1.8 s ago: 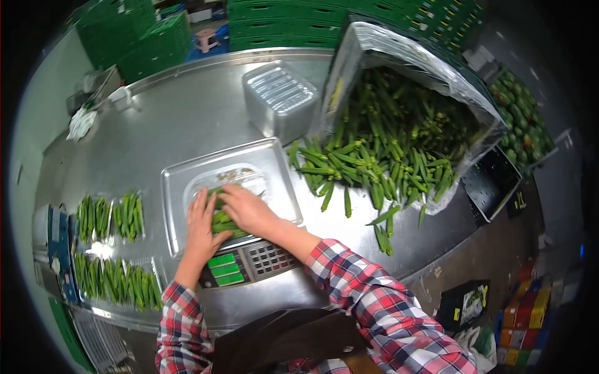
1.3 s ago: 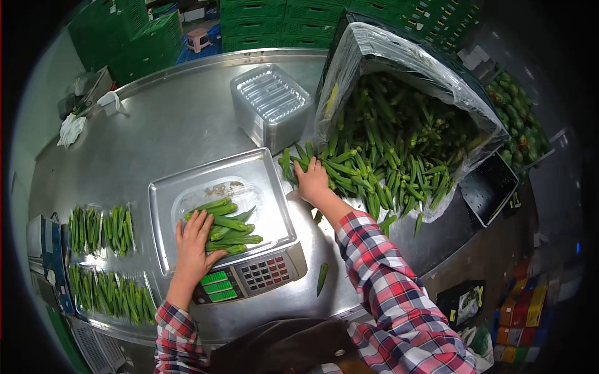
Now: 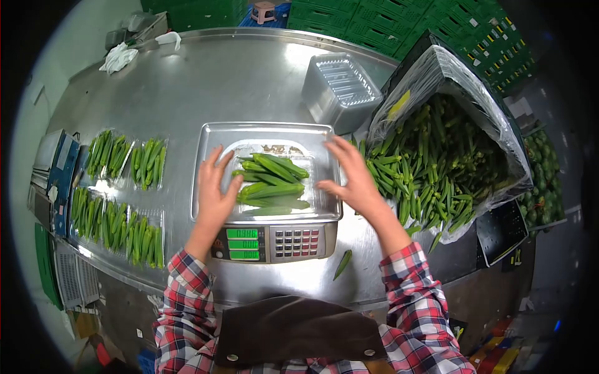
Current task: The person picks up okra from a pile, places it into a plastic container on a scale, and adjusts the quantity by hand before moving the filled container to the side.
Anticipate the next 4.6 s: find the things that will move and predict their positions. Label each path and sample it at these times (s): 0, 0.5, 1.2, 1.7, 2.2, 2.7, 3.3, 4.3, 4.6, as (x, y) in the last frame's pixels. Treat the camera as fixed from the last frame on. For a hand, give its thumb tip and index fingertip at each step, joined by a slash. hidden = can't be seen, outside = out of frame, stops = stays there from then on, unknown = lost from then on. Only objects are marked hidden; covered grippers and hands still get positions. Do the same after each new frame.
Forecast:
clear plastic tray: (271, 182) (271, 182) (269, 188) (270, 183) (169, 171) (147, 163) stops
clear plastic tray: hidden hidden hidden hidden hidden hidden (264, 124) (263, 183) (263, 183)
bunch of okra: hidden hidden hidden hidden hidden hidden hidden (385, 173) (379, 209)
bunch of okra: (271, 181) (271, 181) (270, 188) (269, 182) (171, 174) (147, 163) stops
left hand: (239, 178)/(230, 156) (211, 186)/(205, 167) (244, 192)/(241, 177) (224, 182)/(215, 161) (143, 202)/(145, 189) (121, 182)/(117, 180) (108, 179)/(107, 178) (377, 180)/(362, 169) (382, 220)/(371, 211)
right hand: (320, 185)/(328, 144) (355, 194)/(356, 180) (296, 187)/(288, 175) (320, 175)/(321, 172) (220, 123)/(224, 115) (340, 99)/(340, 90) (304, 149)/(299, 144) (390, 193)/(410, 179) (385, 231)/(402, 210)

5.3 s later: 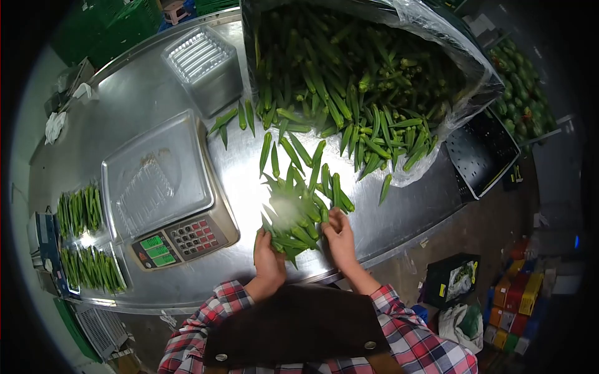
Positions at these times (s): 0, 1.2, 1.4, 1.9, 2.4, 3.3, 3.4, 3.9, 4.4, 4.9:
bunch of okra: (294, 220) (286, 228) (286, 228) (286, 228) (286, 228) (286, 228) (286, 228) (286, 228) (286, 228) (271, 235)
okra pod: hidden hidden hidden hidden hidden hidden (326, 236) (332, 281) hidden hidden
left hand: (268, 232)/(270, 222) (269, 256)/(257, 233) (271, 264)/(263, 241) (274, 266)/(278, 246) (257, 272)/(255, 252) (249, 281)/(247, 261) (251, 279)/(251, 259) (307, 298)/(317, 267) (262, 273)/(270, 254) (269, 258)/(263, 243)
right hand: (323, 225)/(328, 212) (428, 277)/(434, 271) (378, 262)/(380, 255) (306, 216)/(305, 208) (321, 220)/(323, 218) (307, 216)/(312, 217) (341, 236)/(343, 240) (342, 290)/(338, 288) (378, 263)/(382, 261) (272, 242)/(279, 223)

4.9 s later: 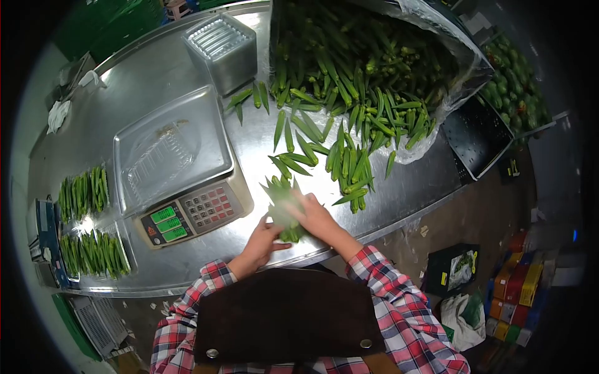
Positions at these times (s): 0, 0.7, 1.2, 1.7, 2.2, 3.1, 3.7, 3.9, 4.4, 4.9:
bunch of okra: (285, 208) (156, 153) (148, 168) (171, 158) (166, 157) (177, 156) (156, 164) (156, 164) (156, 164) (168, 160)
small handful of okra: hidden (266, 203) (266, 203) (266, 203) (266, 203) (279, 195) (148, 160) hidden hidden hidden
okra pod: hidden hidden hidden hidden hidden hidden hidden hidden (235, 137) (183, 145)
left hand: (285, 226)/(277, 214) (158, 160)/(157, 154) (145, 193)/(155, 186) (160, 173)/(139, 151) (170, 182)/(145, 145) (154, 158)/(157, 143) (127, 181)/(128, 170) (119, 200)/(118, 189) (122, 193)/(120, 183) (151, 185)/(148, 178)
right hand: (288, 208)/(294, 192) (137, 153)/(127, 144) (140, 149)/(128, 144) (196, 146)/(196, 137) (176, 135)/(171, 124) (284, 207)/(294, 191) (170, 165)/(167, 146) (164, 145)/(166, 132) (232, 150)/(238, 139) (197, 148)/(188, 138)

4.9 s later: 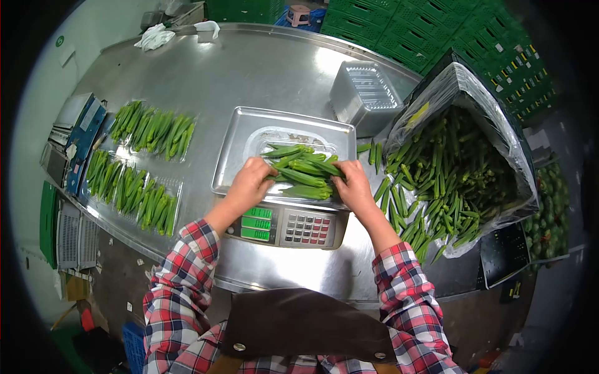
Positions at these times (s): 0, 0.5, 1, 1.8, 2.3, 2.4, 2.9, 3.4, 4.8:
clear plastic tray: (299, 171) (299, 171) (299, 171) (237, 135) (124, 190) (126, 190) stops
clear plastic tray: hidden hidden hidden hidden hidden hidden (392, 102) (339, 300) (361, 271)
bunch of okra: (302, 171) (301, 170) (301, 170) (241, 137) (124, 188) (125, 189) (130, 190) stops
okra pod: hidden (368, 223) (361, 260) (361, 260) (361, 260) (361, 260) (361, 260) (361, 260) hidden
left hand: (271, 182)/(273, 175) (221, 176)/(220, 167) (242, 157)/(235, 154) (197, 155)/(198, 151) (112, 216)/(110, 215) (114, 216)/(112, 215) (110, 199)/(102, 192) (335, 308)/(342, 296) (386, 221)/(395, 213)
right hand: (334, 178)/(333, 166) (366, 232)/(364, 219) (371, 200)/(369, 194) (293, 133)/(295, 136) (368, 106)/(369, 97) (369, 108)/(371, 100) (418, 147)/(420, 143) (364, 319)/(363, 312) (406, 253)/(419, 223)

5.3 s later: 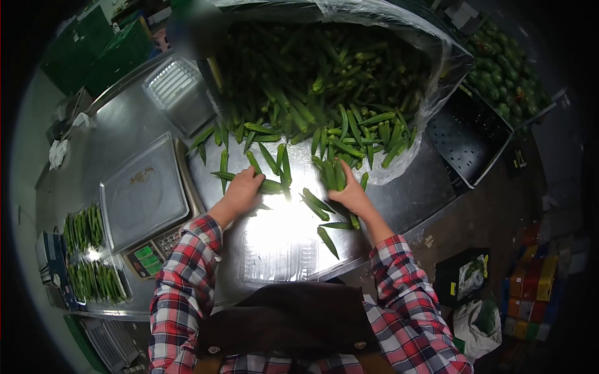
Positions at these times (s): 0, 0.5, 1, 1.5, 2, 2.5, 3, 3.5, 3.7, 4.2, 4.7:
clear plastic tray: (278, 250) (278, 250) (278, 250) (278, 250) (278, 250) (268, 253) (269, 251) (156, 219) (140, 214) stops
bunch of okra: (332, 175) (281, 237) (264, 255) (264, 255) (264, 255) (264, 255) (264, 253) (149, 224) (135, 218) stops
okra pod: hidden hidden hidden hidden hidden hidden hidden (307, 204) (304, 199) (299, 200) (295, 201)
left hand: (257, 194)/(261, 179) (249, 270)/(242, 242) (241, 260)/(228, 239) (249, 227)/(242, 205) (226, 268)/(222, 252) (239, 269)/(232, 255) (239, 271)/(232, 254) (141, 258)/(134, 247) (128, 249)/(126, 243) (183, 277)/(190, 272) (158, 267)/(173, 264)
right hand: (328, 194)/(338, 159) (289, 259)/(274, 219) (295, 262)/(293, 242) (329, 249)/(334, 245) (283, 259)/(283, 246) (299, 257)/(305, 248) (288, 227)/(286, 213) (313, 205)/(315, 198) (304, 205)/(308, 199) (283, 193)/(300, 190) (297, 213)/(304, 211)

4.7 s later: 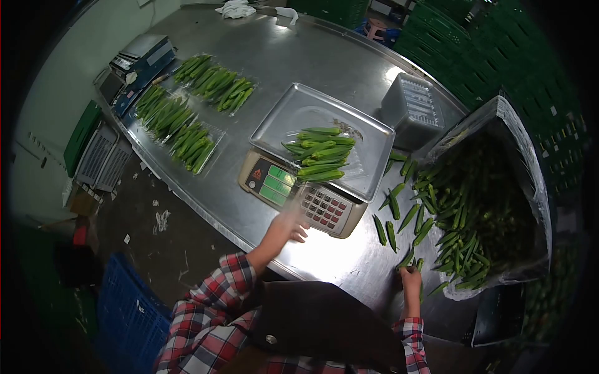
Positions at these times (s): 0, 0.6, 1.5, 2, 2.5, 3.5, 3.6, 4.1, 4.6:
clear plastic tray: (321, 155) (315, 151) (313, 148) (307, 146) (308, 145) (316, 151) (316, 151) (302, 147) (192, 149)
bunch of okra: (321, 155) (316, 150) (312, 148) (305, 145) (307, 142) (315, 151) (315, 151) (300, 148) (191, 150)
okra pod: (406, 259) (362, 147) hidden hidden hidden hidden hidden hidden hidden
left hand: (295, 205)/(303, 213) (277, 159)/(280, 172) (268, 173)/(274, 176) (274, 152)/(273, 144) (287, 144)/(288, 143) (207, 194)/(207, 204) (230, 161)/(232, 168) (267, 155)/(278, 161) (175, 164)/(183, 166)
right hand: (402, 268)/(403, 270) (379, 163)/(380, 156) (338, 133)/(341, 125) (318, 138)/(320, 127) (309, 146)/(307, 136) (379, 145)/(384, 136) (380, 150)/(383, 141) (348, 151)/(350, 145) (409, 113)/(413, 102)

